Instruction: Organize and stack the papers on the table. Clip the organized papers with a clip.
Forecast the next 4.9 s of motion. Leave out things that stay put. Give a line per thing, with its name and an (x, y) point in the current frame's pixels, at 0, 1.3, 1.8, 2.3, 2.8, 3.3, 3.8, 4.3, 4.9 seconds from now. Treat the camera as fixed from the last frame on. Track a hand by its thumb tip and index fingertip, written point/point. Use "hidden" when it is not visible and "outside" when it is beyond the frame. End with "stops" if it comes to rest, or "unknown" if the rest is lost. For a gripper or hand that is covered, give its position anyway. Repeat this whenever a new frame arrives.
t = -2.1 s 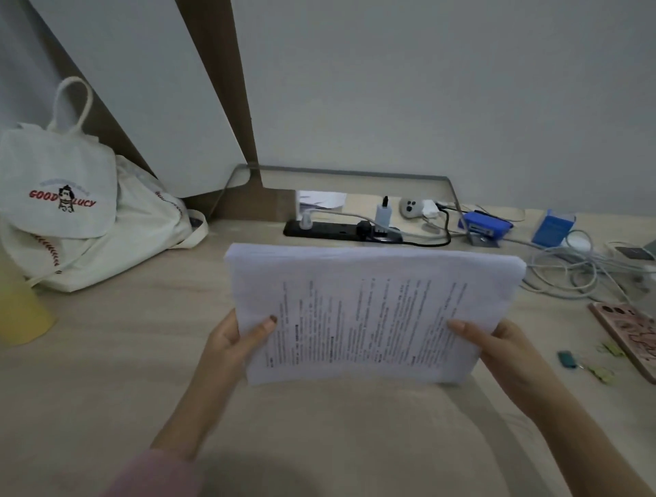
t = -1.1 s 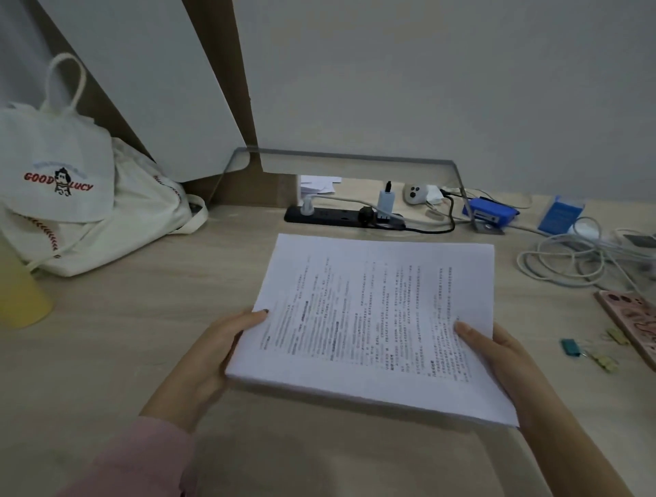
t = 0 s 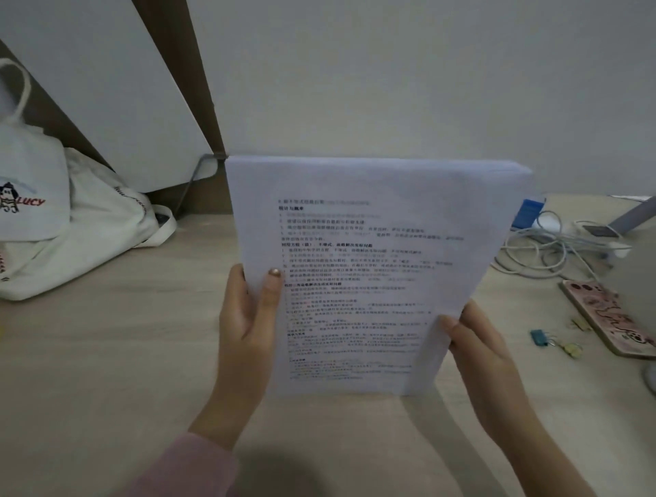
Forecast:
stack of printed papers: (364, 279) (389, 381) (355, 391) (345, 402) (358, 394) (358, 394) (358, 394) (358, 381) (361, 374)
yellow binder clip: (581, 324) hidden hidden (446, 299) (332, 311) (320, 307) (319, 312) (318, 314) (291, 283)
teal binder clip: (539, 337) (545, 339) (435, 329) (415, 328) stops
left hand: (278, 274)/(283, 265) (353, 303)/(355, 310) (310, 321)/(311, 331) (284, 331)/(259, 324) (325, 300)/(331, 309) (316, 298)/(316, 305) (300, 302)/(298, 291) (280, 290)/(283, 290) (277, 295)/(278, 296)
right hand: (443, 312)/(428, 287) (522, 327)/(538, 317) (435, 334)/(441, 310) (454, 297)/(443, 286) (338, 297)/(321, 296) (317, 285)/(324, 313) (316, 291)/(325, 320) (316, 295)/(323, 320) (286, 273)/(286, 277)

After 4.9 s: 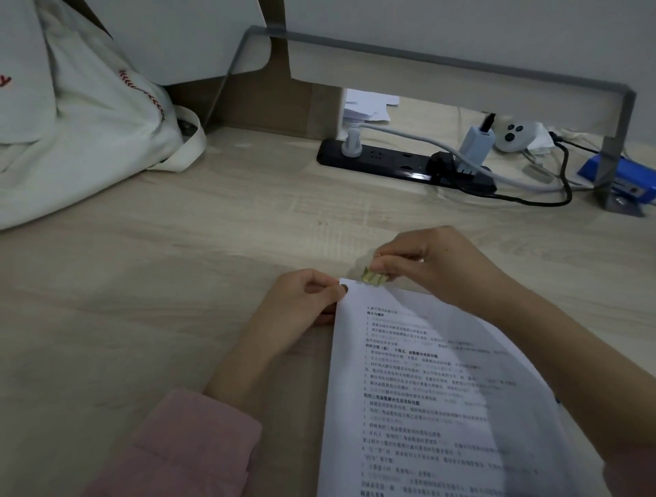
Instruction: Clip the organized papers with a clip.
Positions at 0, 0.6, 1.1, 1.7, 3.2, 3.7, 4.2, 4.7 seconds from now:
stack of printed papers: (443, 410) (447, 400) (447, 398) (444, 408) (464, 479) (436, 408) (434, 399) (436, 400)
yellow binder clip: (372, 277) (365, 276) (362, 282) (359, 283) (359, 283) hidden hidden hidden
teal binder clip: (560, 385) (560, 385) (560, 385) (560, 385) (458, 335) (441, 288) (423, 290) (427, 295)
left hand: (344, 286)/(346, 289) (348, 285)/(352, 286) (347, 282)/(350, 284) (341, 282)/(346, 285) (451, 333)/(462, 346) (416, 300)/(407, 279) (417, 300)/(412, 301) (417, 296)/(413, 299)
right hand: (368, 261)/(364, 264) (351, 262)/(349, 267) (350, 268)/(347, 276) (377, 240)/(373, 255) (470, 321)/(455, 312) (440, 271)/(444, 282) (416, 272)/(430, 282) (416, 276)/(435, 289)

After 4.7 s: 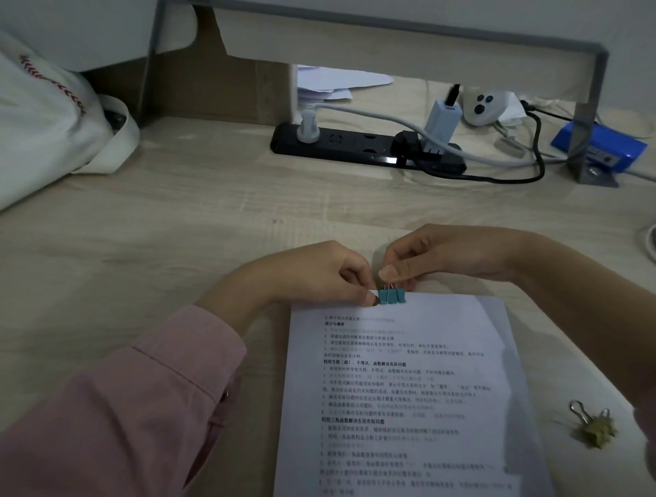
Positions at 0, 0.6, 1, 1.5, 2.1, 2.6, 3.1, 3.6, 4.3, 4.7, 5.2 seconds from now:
stack of printed papers: (405, 410) (408, 417) (407, 421) (406, 435) (426, 458) (419, 437) (422, 435) (423, 437) (424, 438) (420, 437) (419, 439)
teal binder clip: (392, 295) (396, 299) (401, 303) (407, 312) (413, 323) (413, 323) (413, 323) (413, 323) hidden hidden hidden
yellow binder clip: (598, 429) (598, 429) (598, 429) (598, 429) (582, 396) (493, 318) (495, 315) (493, 314) (490, 315) (491, 321) (505, 322)
left hand: (380, 297)/(378, 300) (382, 299)/(380, 302) (379, 301)/(379, 305) (449, 309)/(431, 287) (492, 332)/(492, 338) (490, 317)/(494, 314) (483, 319)/(484, 314) (479, 321)/(486, 316) (467, 321)/(478, 297) (462, 315)/(471, 294) (460, 314)/(467, 295)
right hand: (377, 277)/(397, 291) (384, 280)/(396, 297) (388, 285)/(399, 304) (558, 344)/(544, 343) (592, 381)/(591, 391) (492, 300)/(494, 307) (489, 300)/(472, 304) (476, 298)/(473, 303) (477, 295)/(485, 313) (478, 301)/(481, 317) (496, 302)/(497, 322)

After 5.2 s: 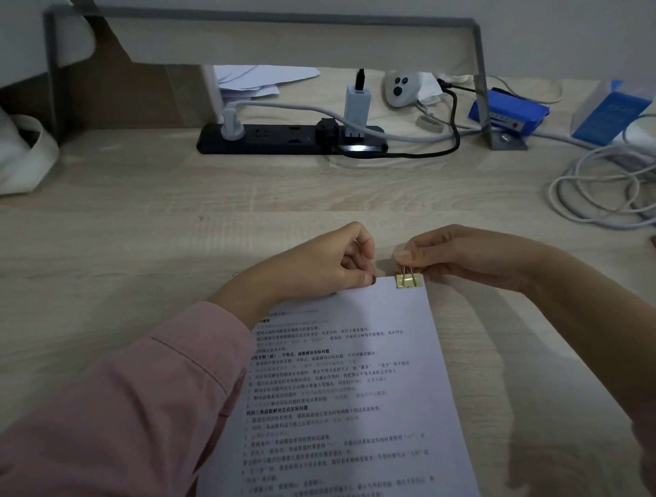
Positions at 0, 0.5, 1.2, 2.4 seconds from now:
stack of printed papers: (343, 398) (340, 390) (208, 326) (113, 272)
yellow binder clip: hidden hidden (101, 212) (11, 163)
teal binder clip: hidden hidden (195, 194) (114, 163)
yellow binder clip: (408, 280) (403, 264) (257, 183) (162, 161)
left hand: (374, 280)/(374, 260) (368, 264)/(367, 247) (182, 317)/(194, 283) (11, 297)/(38, 275)
right hand: (398, 262)/(403, 281) (411, 270)/(387, 278) (270, 292)/(272, 261) (158, 273)/(197, 223)

